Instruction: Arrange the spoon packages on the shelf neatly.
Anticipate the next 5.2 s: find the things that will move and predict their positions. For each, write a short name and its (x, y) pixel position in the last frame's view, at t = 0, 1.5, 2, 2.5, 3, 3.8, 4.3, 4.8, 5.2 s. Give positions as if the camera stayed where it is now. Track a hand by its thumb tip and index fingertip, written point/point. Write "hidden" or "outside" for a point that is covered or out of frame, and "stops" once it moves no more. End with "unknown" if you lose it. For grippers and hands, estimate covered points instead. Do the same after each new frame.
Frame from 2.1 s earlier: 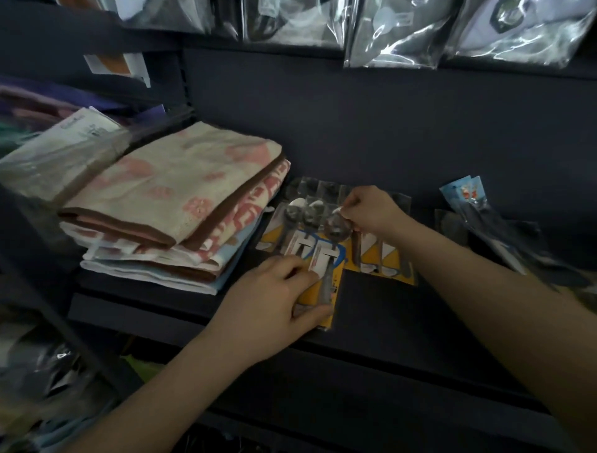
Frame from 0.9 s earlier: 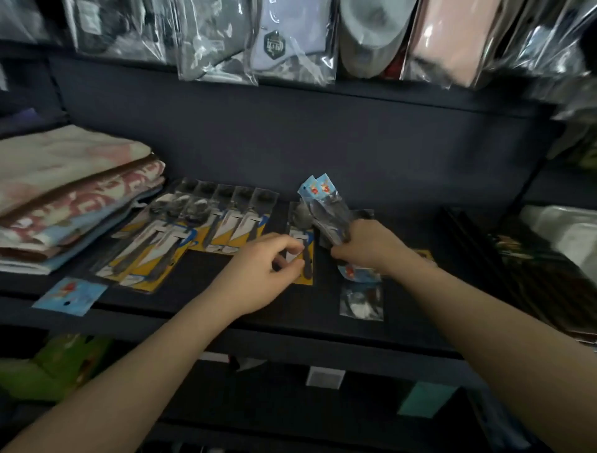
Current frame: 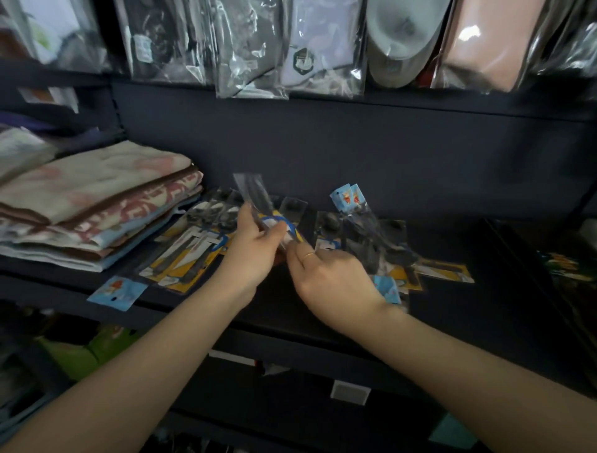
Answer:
spoon package with yellow card: (273, 219) (257, 243) (199, 240) (205, 235) (305, 263) (301, 272) stops
spoon package with yellow card: hidden (292, 250) (283, 244) (331, 278) (345, 278) stops
clear spoon package with blue label: (364, 222) (364, 222) (364, 222) (364, 222) (374, 222) (340, 226) (307, 250) (291, 234) (189, 252)
clear spoon package with blue label: (372, 220) (372, 220) (372, 220) (372, 220) (382, 221) (343, 228) (309, 252) (293, 235) (194, 254)
clear spoon package with blue label: (373, 266) (373, 266) (373, 266) (373, 266) (373, 266) (373, 266) (391, 256) (321, 229) (192, 247)
left hand: (281, 222)/(264, 205) (198, 241)/(211, 228) (249, 242)/(263, 240) (235, 236)/(240, 231) (328, 271)/(321, 234) (357, 236)/(359, 206) (314, 239)/(317, 252) (289, 215)/(304, 227) (200, 227)/(207, 234)
right hand: (308, 264)/(299, 251) (287, 199)/(276, 203) (304, 191)/(296, 189) (325, 226)/(341, 204) (384, 237)/(399, 234) (393, 234)/(388, 229) (368, 258)/(384, 260) (314, 230)/(326, 248) (195, 256)/(203, 265)

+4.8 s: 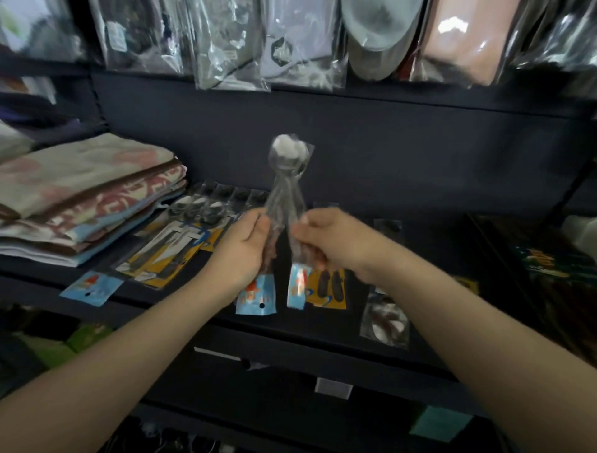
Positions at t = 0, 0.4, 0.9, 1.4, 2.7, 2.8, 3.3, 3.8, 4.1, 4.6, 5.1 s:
spoon package with yellow card: (182, 250) (178, 251) (173, 253) (223, 224) (295, 241) stops
clear spoon package with blue label: (271, 229) (163, 247) (96, 247) (136, 241) (229, 244) (234, 256) (225, 264) (173, 264) (181, 265) (174, 269) (174, 272)
clear spoon package with blue label: (273, 231) (156, 247) (78, 246) (116, 240) (217, 244) (216, 254) (207, 263) (194, 262) (219, 252) (208, 264) (213, 262)
clear spoon package with blue label: (297, 224) (172, 242) (95, 250) (132, 244) (160, 259) (178, 268) (171, 265) (168, 255) stops
left hand: (267, 211)/(282, 223) (176, 221)/(183, 229) (103, 223)/(98, 244) (142, 216)/(131, 240) (161, 221)/(158, 242) (181, 230)/(180, 247) (187, 226)/(178, 222) (169, 247)/(178, 230) (179, 246)/(184, 237) (163, 260)/(185, 251) (167, 282)/(187, 259)
right hand: (292, 225)/(303, 243) (170, 251)/(180, 260) (186, 242)/(168, 249) (225, 221)/(208, 224) (240, 174)/(242, 181) (237, 181)/(239, 185) (234, 190)/(235, 199) (210, 198)/(217, 208) (254, 186)/(255, 198) (243, 208)/(238, 211) (247, 202)/(244, 203)

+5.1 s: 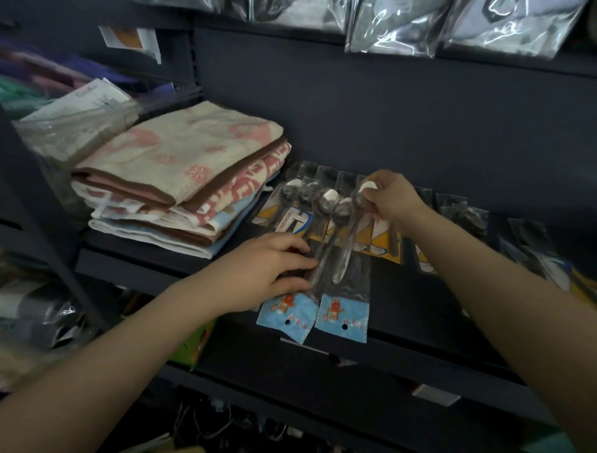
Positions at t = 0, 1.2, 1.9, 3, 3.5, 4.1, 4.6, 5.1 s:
spoon package with yellow card: hidden hidden (465, 263) (411, 220) (417, 226) stops
spoon package with yellow card: (496, 289) (496, 289) (496, 289) (496, 289) (496, 289) (553, 259) (523, 276) (440, 268)
spoon package with yellow card: (507, 289) (507, 289) (507, 289) hidden hidden (517, 263) (494, 281) (484, 293)
clear spoon package with blue label: (312, 271) (325, 263) stops
clear spoon package with blue label: (353, 262) (354, 257) (387, 249) stops
spoon package with yellow card: hidden hidden hidden (529, 285) (519, 269) (514, 270) stops
left hand: (313, 284)/(322, 256) (327, 267)/(336, 248) (450, 274)/(447, 243) (438, 278)/(425, 244) (506, 267)/(482, 234) (497, 272)/(474, 216) (467, 294)/(452, 248) (423, 281)/(400, 250)
right hand: (365, 190)/(359, 190) (355, 190)/(361, 186) (444, 230)/(448, 201) (415, 189)/(402, 185) (478, 214)/(485, 222) (480, 194)/(491, 188) (468, 195)/(462, 201) (395, 194)/(400, 199)

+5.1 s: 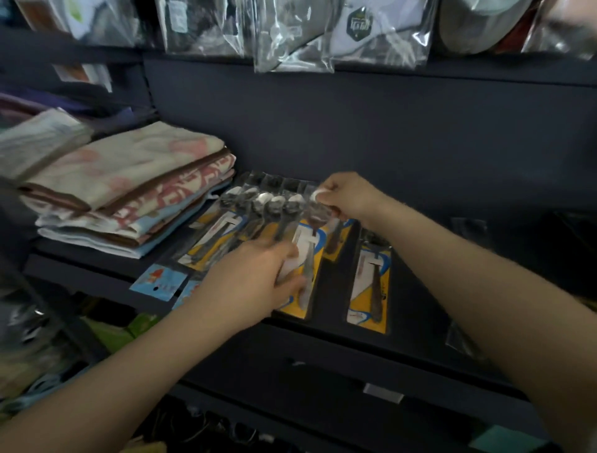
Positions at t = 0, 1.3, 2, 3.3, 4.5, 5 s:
spoon package with yellow card: (340, 234) hidden (342, 202) (348, 198) hidden hidden
spoon package with yellow card: (371, 280) (335, 262) (325, 261) (338, 263) stops
spoon package with yellow card: (428, 262) (428, 262) (428, 262) (424, 251) (373, 224) (383, 221)
spoon package with yellow card: (492, 277) (492, 277) (492, 277) (492, 277) (492, 277) (513, 280)
left hand: (313, 271)/(302, 244) (339, 284)/(343, 229) (334, 324)/(345, 258) (350, 272)/(357, 228) (374, 266)/(367, 238) (420, 235)/(425, 198)
right hand: (317, 196)/(321, 200) (354, 203)/(352, 202) (345, 210)/(345, 203) (388, 202)/(390, 199) (394, 190)/(386, 187) (448, 247)/(441, 242)

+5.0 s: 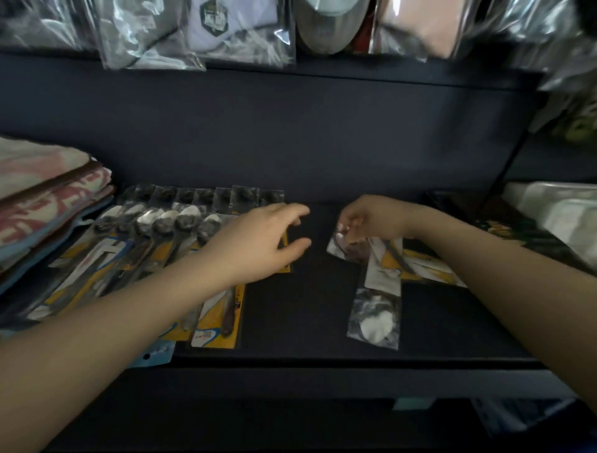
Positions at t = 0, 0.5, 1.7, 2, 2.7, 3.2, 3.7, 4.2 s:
spoon package with yellow card: (396, 260) (335, 125) (263, 285) stops
spoon package with yellow card: (392, 252) (392, 252) (392, 252) (392, 252) (378, 241) (391, 240) (403, 224) (367, 237)
spoon package with yellow card, white back: (379, 294) (379, 294) (379, 294) (379, 294) (379, 294) (347, 273) (337, 233) (338, 225)
left hand: (312, 234)/(313, 196) (316, 178)/(303, 152) (277, 347)/(280, 274) (262, 344)/(274, 278) (319, 324)/(328, 253) (345, 324)/(379, 273) (309, 230)/(335, 209) (316, 137)/(325, 142)
right hand: (345, 238)/(339, 234) (363, 69)/(369, 58) (272, 226)/(273, 217) (294, 263)/(271, 247) (337, 230)/(358, 206) (374, 196)/(369, 195) (381, 172)/(370, 169) (327, 194)/(328, 195)

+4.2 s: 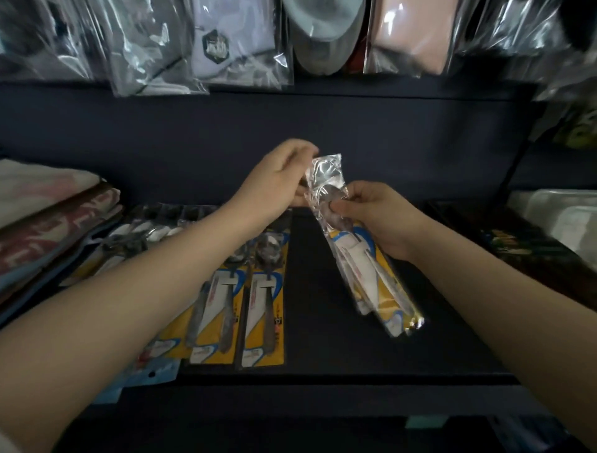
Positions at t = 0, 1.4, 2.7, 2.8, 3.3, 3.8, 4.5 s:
spoon package with yellow card: (368, 250) (294, 307) (301, 309) (301, 305) (299, 295) (293, 294) (290, 297)
spoon package with yellow card, white back: (340, 238) (311, 248) (297, 223) stops
left hand: (316, 153)/(325, 157) (308, 365)/(315, 287) (285, 366)/(278, 280) (277, 367)/(278, 284) (252, 355)/(272, 288) (203, 351)/(235, 283) (239, 237)/(230, 231)
right hand: (329, 208)/(330, 209) (314, 242)/(301, 228) (297, 276)/(290, 228) (292, 301)/(286, 235) (281, 284)/(278, 222) (260, 343)/(243, 271) (233, 236)/(239, 213)

